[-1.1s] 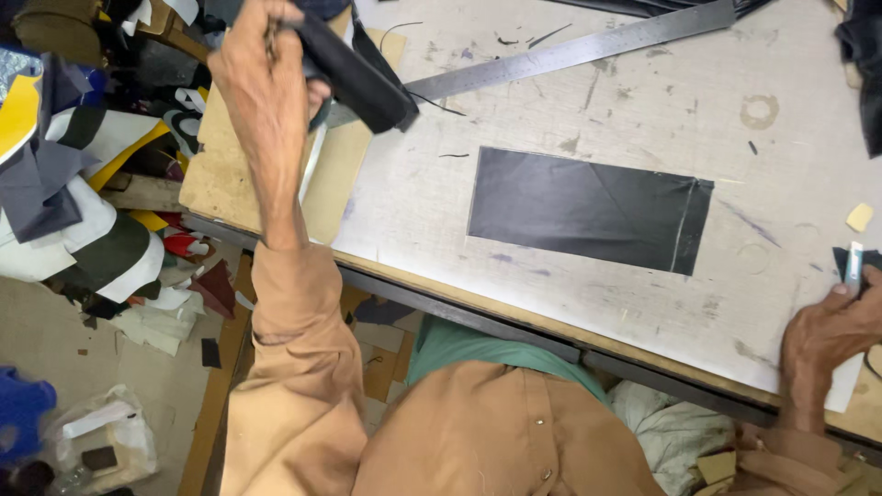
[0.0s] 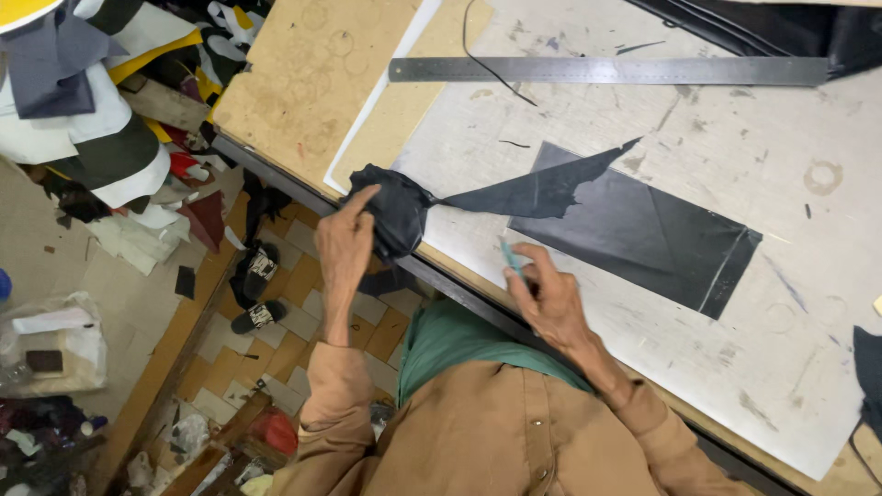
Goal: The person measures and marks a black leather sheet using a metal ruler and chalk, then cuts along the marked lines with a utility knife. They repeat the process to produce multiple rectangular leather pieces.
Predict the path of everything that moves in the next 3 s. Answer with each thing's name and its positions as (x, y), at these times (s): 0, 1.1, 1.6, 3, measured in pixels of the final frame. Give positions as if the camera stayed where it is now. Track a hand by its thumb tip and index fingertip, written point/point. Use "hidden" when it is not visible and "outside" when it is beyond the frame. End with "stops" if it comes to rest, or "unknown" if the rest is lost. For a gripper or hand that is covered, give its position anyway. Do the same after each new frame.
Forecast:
large black leather offcut: (393, 209) outside outside outside
teal utility knife: (514, 262) (640, 303) (863, 367) (863, 370)
long thin leather strip: (485, 66) (485, 66) (492, 48) (342, 171)
left hand: (365, 214)/(374, 191) (482, 36)/outside (513, 85)/(518, 85) (513, 214)/(493, 186)
right hand: (512, 272)/(517, 251) (634, 305)/(643, 290) (879, 370)/(877, 365) outside

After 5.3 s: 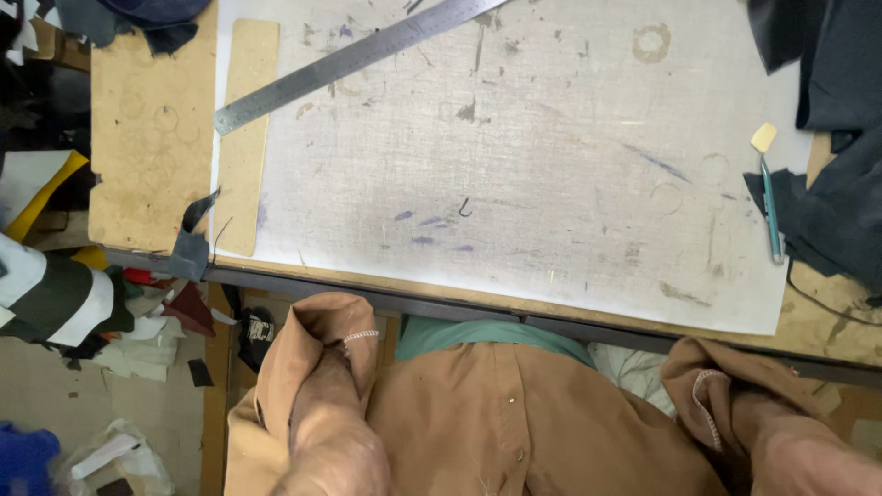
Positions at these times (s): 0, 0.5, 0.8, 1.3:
pointed black leather sliver: outside outside outside (422, 67)
left hand: (410, 459)/outside (396, 5)/outside outside (423, 17)/(426, 7)

